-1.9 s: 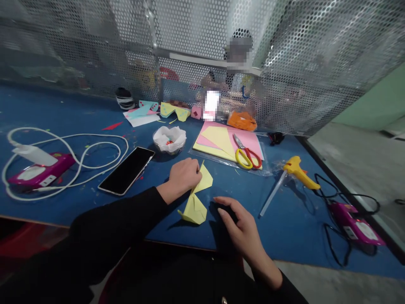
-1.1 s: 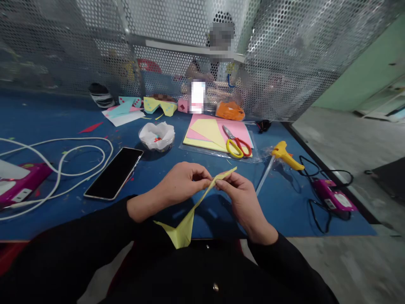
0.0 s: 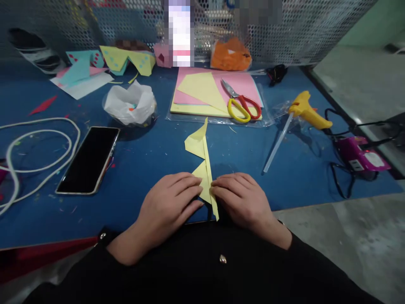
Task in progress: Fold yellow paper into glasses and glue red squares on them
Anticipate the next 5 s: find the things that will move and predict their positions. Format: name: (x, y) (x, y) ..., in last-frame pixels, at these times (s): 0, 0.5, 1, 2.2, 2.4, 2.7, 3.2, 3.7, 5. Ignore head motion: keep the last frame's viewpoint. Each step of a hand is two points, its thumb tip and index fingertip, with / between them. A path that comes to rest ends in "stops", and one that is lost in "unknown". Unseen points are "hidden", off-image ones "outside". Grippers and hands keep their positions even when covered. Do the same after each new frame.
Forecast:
left hand: (201, 200)/(203, 190) (199, 196)/(200, 193) (196, 187)/(197, 191) (197, 185)/(196, 190) (198, 185)/(196, 190) (197, 187)/(200, 185) (200, 206)/(209, 192) (206, 207)/(213, 191) (210, 224)/(210, 196)
right hand: (218, 193)/(209, 191) (217, 188)/(212, 190) (214, 186)/(215, 190) (212, 182)/(215, 186) (213, 183)/(216, 186) (214, 182)/(215, 182) (219, 205)/(210, 188) (210, 212)/(208, 179) (215, 206)/(210, 176)

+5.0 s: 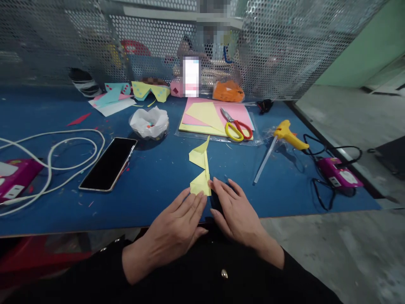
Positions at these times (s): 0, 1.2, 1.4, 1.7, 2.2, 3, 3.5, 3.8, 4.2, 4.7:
yellow folded paper glasses: (204, 171) (201, 159) (192, 144) (175, 132) (179, 139) (178, 141) (184, 154) (180, 155) (161, 142) (172, 152)
left hand: (207, 224)/(208, 198) (202, 186)/(201, 176) (190, 155)/(186, 155) (144, 120)/(148, 118) (152, 134)/(156, 128) (158, 135)/(161, 142) (185, 153)/(185, 149) (185, 148)/(186, 153) (161, 124)/(162, 132) (177, 140)/(176, 145)
right hand: (213, 209)/(210, 182) (208, 178)/(207, 182) (203, 144)/(203, 142) (216, 120)/(213, 122) (198, 136)/(197, 139) (200, 139)/(199, 141) (197, 141)/(194, 141) (198, 138)/(196, 140) (183, 150)/(181, 154) (179, 154)/(174, 151)

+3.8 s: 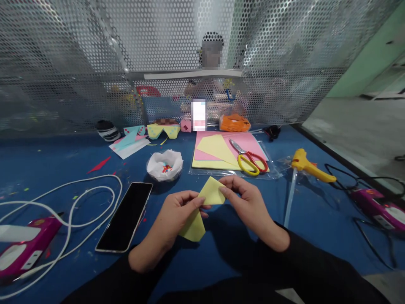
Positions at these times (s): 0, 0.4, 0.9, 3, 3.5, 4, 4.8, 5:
yellow folded paper glasses: (202, 206) (184, 196) (194, 202) (189, 210) (189, 211) (189, 210) (181, 205) (183, 208)
yellow hot glue gun: (306, 165) (306, 165) (306, 165) (306, 165) (301, 161) (329, 145) (221, 149) (228, 154)
left hand: (208, 198)/(208, 202) (184, 179)/(184, 183) (198, 190)/(196, 192) (194, 192)/(196, 191) (196, 194)/(198, 191) (195, 192)/(198, 190) (187, 187)/(189, 187) (190, 191)/(192, 189)
right hand: (220, 186)/(217, 186) (205, 198)/(201, 199) (202, 205)/(195, 199) (315, 168)/(319, 153) (304, 172)/(306, 169) (311, 154)/(307, 150) (210, 159)/(214, 154) (213, 166)/(215, 160)

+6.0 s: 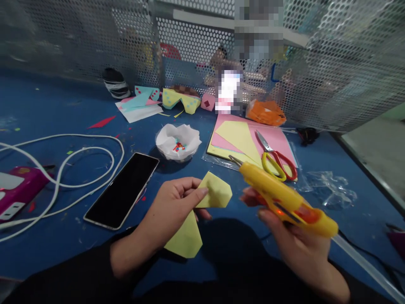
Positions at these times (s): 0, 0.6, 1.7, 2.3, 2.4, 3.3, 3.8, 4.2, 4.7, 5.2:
yellow folded paper glasses: (196, 213) (198, 211) (197, 212) (197, 212) (197, 212) (198, 210) (195, 206) (198, 212) (195, 214) (167, 196)
yellow hot glue gun: (285, 200) (256, 213) (255, 213) (255, 213) (254, 213) (255, 216) (333, 182) outside (369, 188) (369, 188)
bowl lined with white tissue holding paper bits: (178, 143) (178, 143) (178, 143) (178, 143) (178, 143) (178, 143) (178, 143) (178, 143) (178, 143) (170, 139)
left hand: (211, 187)/(214, 192) (213, 189)/(216, 193) (213, 189)/(217, 196) (213, 189)/(215, 200) (213, 189)/(217, 198) (212, 188)/(217, 193) (210, 186)/(208, 187) (216, 191)/(210, 192) (212, 190)/(214, 195) (182, 164)/(185, 167)
right hand: (257, 206)/(250, 191) (244, 224)/(243, 215) (243, 226)/(243, 216) (243, 226)/(243, 216) (243, 225)/(244, 215) (243, 226)/(245, 216) (289, 190)/(273, 193) (356, 183)/(358, 181) (339, 189)/(347, 190) (182, 162)/(181, 156)

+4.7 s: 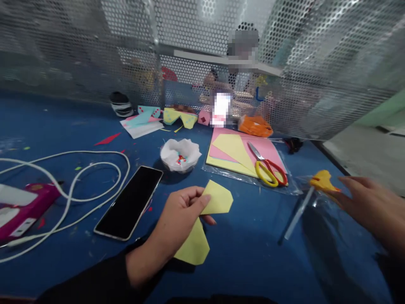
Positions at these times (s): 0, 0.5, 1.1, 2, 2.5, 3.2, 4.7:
yellow folded paper glasses: (201, 218) (177, 201) (176, 195) (188, 225) (186, 225) (184, 226) (182, 226)
bowl lined with white tissue holding paper bits: (180, 156) (174, 153) (212, 194) (224, 201) (221, 212) stops
left hand: (214, 195)/(216, 200) (190, 173)/(191, 176) (185, 169)/(183, 170) (199, 198)/(200, 205) (200, 204)/(197, 202) (197, 201)/(196, 200) (196, 201)/(195, 199)
right hand: (322, 190)/(329, 191) (187, 172)/(185, 167) (229, 210)/(229, 218) (223, 231)/(209, 223) (236, 239)/(220, 229) (220, 206)/(221, 212) (227, 196)/(220, 195)

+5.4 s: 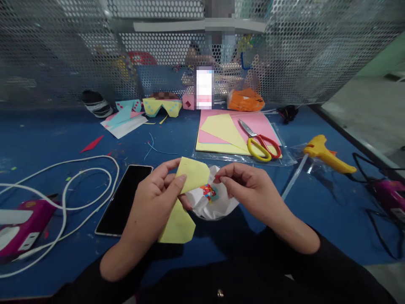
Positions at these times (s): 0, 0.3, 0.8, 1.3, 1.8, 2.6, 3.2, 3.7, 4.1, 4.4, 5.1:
yellow folded paper glasses: (182, 201) (187, 199) (197, 206) (198, 216) (197, 220) (196, 219) (197, 218) (199, 217) (198, 218) (198, 218) (192, 220)
small red paper square: (217, 179) (224, 173) (218, 181) (210, 187) (208, 188) (209, 188) (216, 184) (213, 186) (211, 187) (210, 188) (208, 189)
left hand: (192, 175)/(185, 161) (197, 175)/(193, 163) (210, 189)/(198, 176) (211, 191)/(210, 189) (210, 194)/(211, 191) (213, 191)/(214, 189) (210, 195)/(205, 195) (215, 191)/(215, 186) (215, 192)/(215, 188) (214, 191)/(215, 189) (204, 182)/(207, 200)
right hand: (221, 180)/(216, 181) (227, 172)/(223, 176) (219, 181)/(217, 183) (216, 185)/(212, 188) (214, 187)/(210, 190) (215, 185)/(215, 186) (219, 181)/(221, 186) (218, 184)/(218, 190) (217, 186)/(218, 190) (216, 186)/(217, 191) (220, 186)/(219, 185)

